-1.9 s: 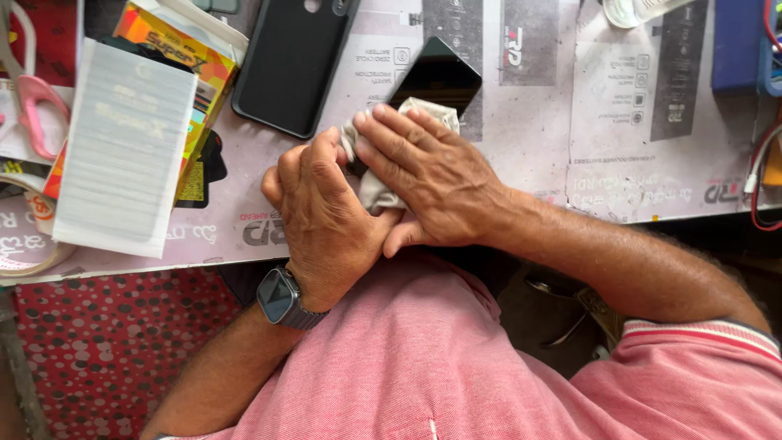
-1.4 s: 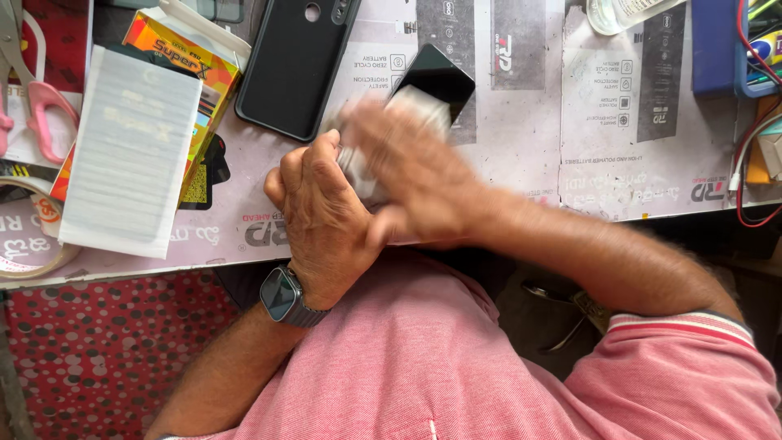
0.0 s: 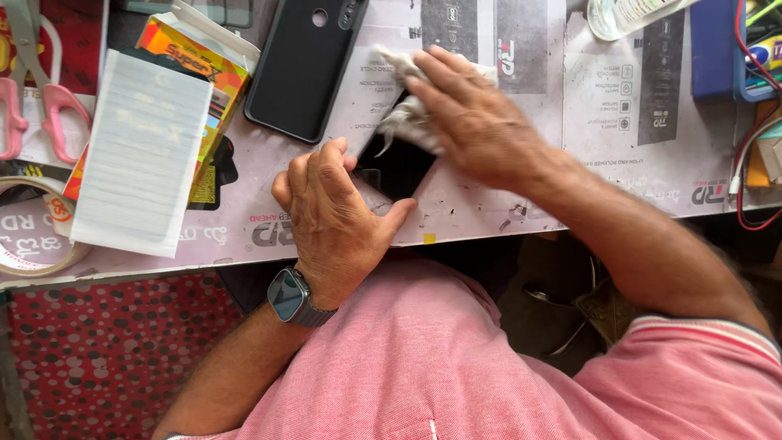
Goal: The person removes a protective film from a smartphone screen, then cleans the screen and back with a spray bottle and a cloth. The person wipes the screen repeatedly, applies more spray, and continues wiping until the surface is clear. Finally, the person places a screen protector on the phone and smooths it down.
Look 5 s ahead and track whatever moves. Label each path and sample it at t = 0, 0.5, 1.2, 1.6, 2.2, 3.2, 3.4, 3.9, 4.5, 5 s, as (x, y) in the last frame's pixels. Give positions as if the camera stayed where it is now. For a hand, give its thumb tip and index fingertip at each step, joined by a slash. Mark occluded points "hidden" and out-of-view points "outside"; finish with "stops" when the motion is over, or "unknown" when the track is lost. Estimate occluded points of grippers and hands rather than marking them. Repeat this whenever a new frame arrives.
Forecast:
white cloth: (422, 104) (443, 115) (414, 53) (378, 107) (471, 83) (413, 85) (428, 68) (391, 141) (387, 136) (388, 146)
black smartphone: (403, 149) (394, 143) (403, 141) (443, 77) (406, 125) (393, 154) (404, 133) (426, 97) stops
right hand: (405, 128)/(402, 67) (483, 88)/(454, 53) (398, 68)/(416, 2) (388, 103)/(379, 58) (469, 88)/(458, 69) (411, 126)/(386, 113) (434, 100)/(426, 72) (406, 190)/(378, 187) (408, 193)/(377, 186) (400, 200)/(378, 191)

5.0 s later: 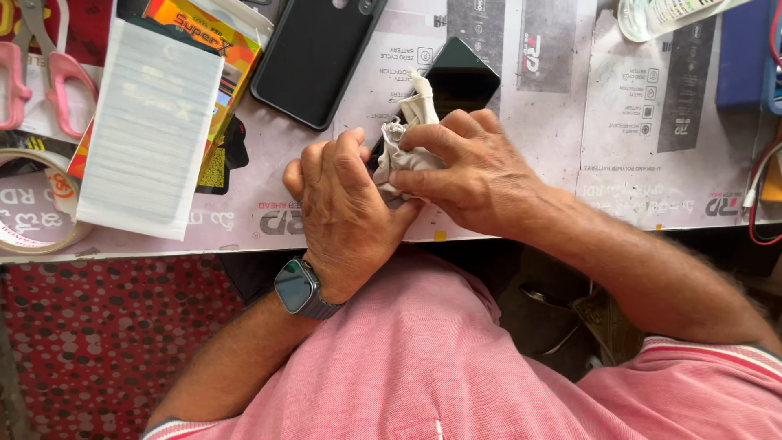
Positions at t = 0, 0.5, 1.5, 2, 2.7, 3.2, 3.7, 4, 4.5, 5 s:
white cloth: (409, 137) (409, 121) (402, 121) (466, 38) (402, 127) (400, 132) (444, 139) (461, 125) (492, 61) (427, 106)
black smartphone: (452, 86) (460, 82) (459, 77) (428, 128) (457, 83) (458, 88) (437, 106) (434, 111) (438, 125) (476, 79)
left hand: (420, 192)/(361, 127) (423, 194)/(367, 125) (425, 194)/(370, 130) (425, 200)/(372, 140) (428, 189)/(351, 113) (436, 192)/(342, 106) (429, 200)/(352, 108) (427, 197)/(359, 113) (426, 204)/(364, 123) (418, 200)/(364, 123)
right hand: (417, 194)/(395, 184) (397, 160)/(388, 148) (398, 161)/(385, 147) (446, 62)/(455, 51) (402, 177)/(380, 166) (412, 187)/(389, 181) (457, 187)/(427, 186) (455, 169)/(464, 161) (460, 82)/(467, 71) (415, 110)/(413, 99)

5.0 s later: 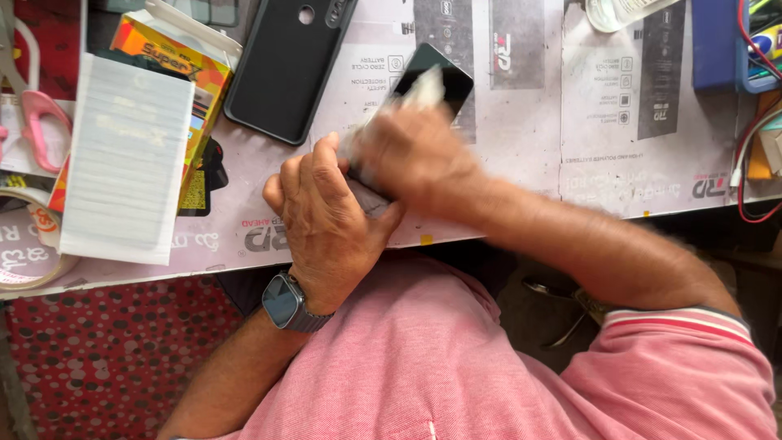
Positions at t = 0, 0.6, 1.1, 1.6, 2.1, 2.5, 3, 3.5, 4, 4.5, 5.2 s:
white cloth: (397, 112) (407, 87) (393, 145) (423, 58) (402, 128) (421, 106) (508, 80) (453, 58) (404, 83) (374, 107) (371, 138)
black smartphone: (437, 83) (381, 168) (412, 103) (396, 145) (414, 97) (397, 117) (421, 97) (411, 115) (392, 153) (433, 78) (424, 92)
left hand: (397, 203)/(333, 135) (407, 201)/(326, 132) (404, 203)/(310, 127) (404, 208)/(322, 133) (404, 205)/(331, 135) (401, 199)/(328, 127) (401, 192)/(334, 120) (405, 199)/(342, 125) (409, 200)/(340, 134) (406, 194)/(335, 127) (404, 188)/(319, 128)
right hand: (386, 117)/(382, 107) (384, 130)/(383, 120) (394, 199)/(368, 192) (406, 87)/(407, 67) (398, 136)/(393, 125) (427, 131)/(425, 118) (497, 99)/(493, 80) (452, 74)/(455, 60) (404, 115)/(398, 98) (384, 130)/(379, 126) (385, 189)/(367, 176)

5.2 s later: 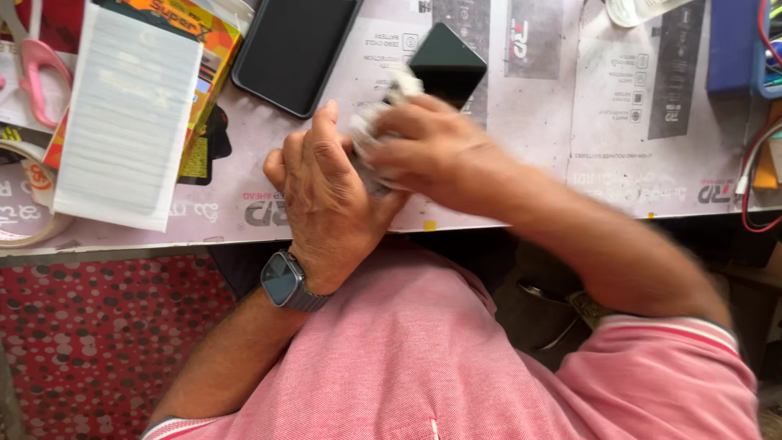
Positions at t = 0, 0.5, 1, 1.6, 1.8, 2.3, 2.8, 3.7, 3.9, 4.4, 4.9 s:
white cloth: (381, 122) (404, 100) (448, 15) (459, 58) (421, 100) (452, 9) (652, 75) (625, 102) stops
black smartphone: (440, 73) (426, 75) (418, 110) (418, 112) (424, 82) (421, 115) (415, 96) stops
white foam sleeve: (128, 117) (128, 117) (128, 117) (128, 117) (128, 117) (128, 117) (128, 117) (83, 135) (79, 137) (98, 144) (346, 102)
left hand: (412, 175)/(329, 104) (416, 183)/(334, 101) (415, 190)/(339, 105) (414, 189)/(346, 110) (417, 184)/(347, 104) (418, 191)/(352, 115) (228, 106)/(64, 35) (154, 180)/(58, 125) (143, 181)/(139, 188) (69, 123)/(72, 132) (374, 165)/(321, 23)
right hand: (393, 175)/(375, 159) (416, 139)/(409, 139) (440, 30)/(449, 18) (463, 74)/(470, 68) (434, 117)/(434, 110) (448, 38)/(457, 36) (604, 129)/(635, 92) (546, 114)/(566, 83) (553, 109)/(578, 81) (545, 115)/(566, 75) (399, 94)/(390, 84)

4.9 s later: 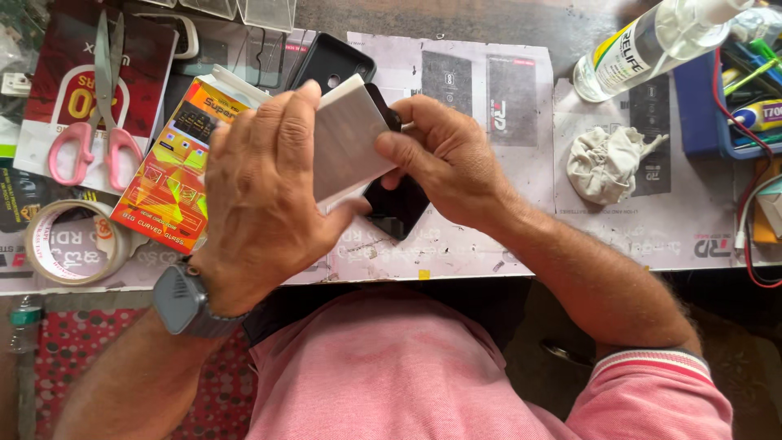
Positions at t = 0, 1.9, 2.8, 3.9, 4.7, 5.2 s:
black smartphone: (401, 205) (401, 205) (401, 205) (401, 205) (434, 185) (393, 200)
white foam sleeve: (340, 141) (162, 189) stops
glass screen protector: (382, 108) (482, 88) (437, 81) (306, 137) (393, 194) (385, 204)
black and gold backing film: (385, 110) (468, 97) (430, 79) (441, 70) hidden hidden
left hand: (362, 192)/(313, 80) (474, 146)/(478, 25) (456, 156)/(441, 22) (336, 176)/(276, 79) (440, 226)/(425, 117) (361, 255)/(329, 192)
right hand: (384, 135)/(379, 128) (537, 90)/(539, 91) (482, 73)/(480, 74) (478, 205)/(461, 102) (450, 215)/(443, 116) (453, 211)/(443, 119)

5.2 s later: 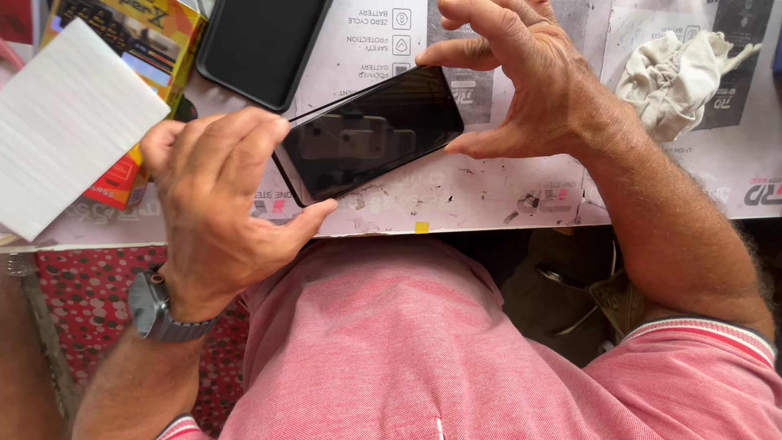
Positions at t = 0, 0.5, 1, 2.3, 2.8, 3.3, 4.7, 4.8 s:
black smartphone: (373, 132) (375, 125) (374, 122) (381, 104) (375, 117) (331, 122) (362, 113) (367, 114)
glass screen protector: (364, 137) (365, 134) (366, 130) (369, 118) (369, 124) (335, 132) (363, 121) (365, 122)
left hand: (336, 203)/(282, 123) (332, 206)/(278, 143) (334, 203)/(285, 146) (336, 196)/(285, 146) (336, 197)/(287, 144) (328, 193)/(273, 141) (330, 196)/(280, 143) (331, 196)/(283, 146)
right hand: (455, 142)/(444, 7) (454, 147)/(440, 16) (454, 143)/(445, 7) (447, 147)/(468, 29) (450, 155)/(432, 26) (397, 175)/(325, 48) (446, 152)/(439, 20) (456, 154)/(470, 27)

